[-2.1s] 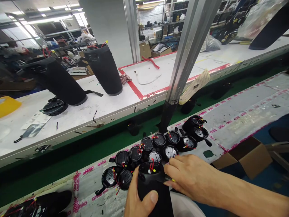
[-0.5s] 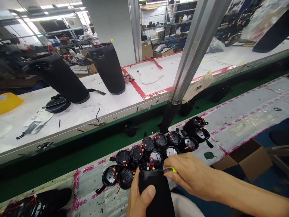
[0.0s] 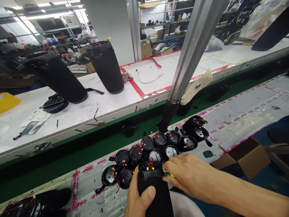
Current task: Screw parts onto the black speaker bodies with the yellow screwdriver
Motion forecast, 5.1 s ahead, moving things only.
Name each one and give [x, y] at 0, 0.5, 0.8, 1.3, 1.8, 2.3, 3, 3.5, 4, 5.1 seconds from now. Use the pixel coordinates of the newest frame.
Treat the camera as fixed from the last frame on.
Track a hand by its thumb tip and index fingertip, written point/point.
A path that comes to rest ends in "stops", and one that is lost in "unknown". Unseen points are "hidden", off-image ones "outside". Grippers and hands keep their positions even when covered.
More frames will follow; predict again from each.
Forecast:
yellow and black screwdriver: [170, 174] [170, 174] [171, 175] [169, 175] [178, 169] [172, 165] [170, 177] [167, 179] hidden [165, 176]
left hand: [151, 184]/[146, 164] [151, 183]/[146, 164] [153, 184]/[146, 163] [151, 182]/[142, 164] [146, 175]/[144, 162] [152, 187]/[156, 164] [159, 190]/[153, 162] [160, 192]/[149, 165] [157, 192]/[144, 167] [144, 186]/[144, 161]
right hand: [164, 176]/[170, 175] [165, 174]/[170, 176] [165, 177]/[171, 175] [162, 177]/[170, 175] [169, 167]/[163, 156] [164, 166]/[162, 167] [168, 178]/[167, 181] [171, 177]/[166, 180] [172, 182]/[170, 187] [161, 178]/[165, 175]

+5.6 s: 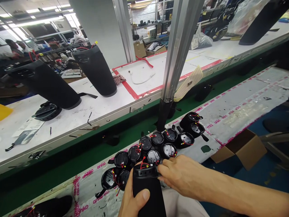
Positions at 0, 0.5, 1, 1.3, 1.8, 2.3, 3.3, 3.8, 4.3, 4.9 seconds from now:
yellow and black screwdriver: [161, 175] [172, 159] [163, 179] [164, 180] [160, 179] [160, 178] [160, 176] [159, 177] [160, 179] hidden
left hand: [146, 188]/[142, 163] [136, 186]/[141, 168] [144, 188]/[146, 164] [147, 190]/[147, 165] [152, 188]/[141, 164] [149, 186]/[140, 167] [141, 185]/[143, 166] [143, 183]/[140, 165] [147, 185]/[138, 167] [149, 185]/[137, 169]
right hand: [159, 177]/[165, 176] [168, 160]/[163, 163] [159, 179]/[161, 181] [159, 180]/[163, 181] [161, 179]/[162, 183] [159, 180]/[162, 185] [156, 178]/[160, 177] [156, 177]/[160, 178] [157, 179]/[161, 181] [163, 180]/[164, 181]

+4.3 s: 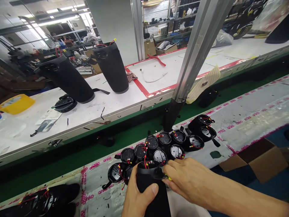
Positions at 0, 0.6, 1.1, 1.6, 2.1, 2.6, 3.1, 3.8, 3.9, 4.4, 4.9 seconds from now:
yellow and black screwdriver: [168, 178] hidden hidden [169, 175] [163, 180] hidden hidden [162, 178] [161, 179] [159, 182] [164, 176]
black cylindrical speaker body: [153, 191] [153, 190] [153, 189] [150, 188] [149, 189] [150, 189] [150, 189] [150, 189] [150, 189] [147, 187] [149, 188]
left hand: [156, 182]/[146, 163] [158, 182]/[144, 165] [154, 180]/[143, 165] [150, 178]/[142, 163] [149, 178]/[139, 164] [154, 178]/[142, 163] [151, 178]/[139, 164] [148, 175]/[137, 162] [149, 176]/[137, 162] [148, 174]/[132, 163] [147, 176]/[137, 162]
right hand: [165, 178]/[169, 180] [170, 180]/[172, 181] [170, 180]/[172, 182] [165, 174]/[169, 178] [160, 179]/[164, 182] [167, 177]/[168, 179] [170, 178]/[168, 180] [162, 180]/[162, 185] [162, 179]/[162, 185] [161, 181]/[159, 186] [161, 176]/[162, 179]

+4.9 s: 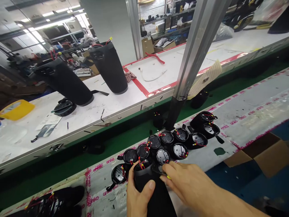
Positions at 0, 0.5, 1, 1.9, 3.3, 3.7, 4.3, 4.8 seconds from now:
yellow and black screwdriver: [168, 177] hidden hidden [166, 174] hidden [211, 162] [179, 172] [175, 169]
black cylindrical speaker body: [153, 190] [152, 192] [151, 191] [148, 176] hidden [199, 156] stops
black cylindrical speaker body: [94, 148] [94, 148] [94, 148] hidden hidden hidden [149, 183] [160, 189]
left hand: [150, 178]/[139, 163] [153, 181]/[140, 164] [153, 181]/[136, 166] [153, 183]/[145, 159] unknown
right hand: [164, 177]/[165, 180] [169, 176]/[168, 177] [181, 183]/[171, 182] [163, 189]/[155, 175] unknown

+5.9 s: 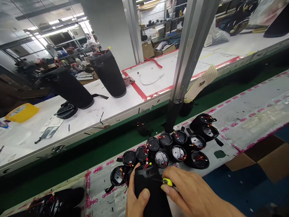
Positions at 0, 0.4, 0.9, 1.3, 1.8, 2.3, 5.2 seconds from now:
yellow and black screwdriver: [168, 182] [165, 184] [163, 194] [167, 180] [167, 180] hidden hidden
left hand: [145, 187]/[138, 165] [126, 183]/[149, 175] [141, 186]/[140, 171] [145, 187]/[144, 168] [150, 186]/[144, 165] [154, 190]/[141, 168] unknown
right hand: [166, 183]/[164, 183] [162, 186]/[161, 183] [164, 198]/[160, 195] [168, 179]/[168, 183] [177, 177]/[169, 181] [187, 187]/[171, 183] unknown

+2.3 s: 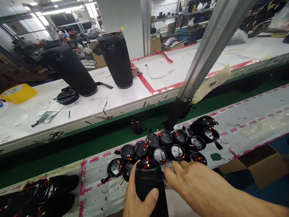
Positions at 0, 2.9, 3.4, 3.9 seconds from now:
black cylindrical speaker body: [151, 189] hidden [148, 174] [146, 181]

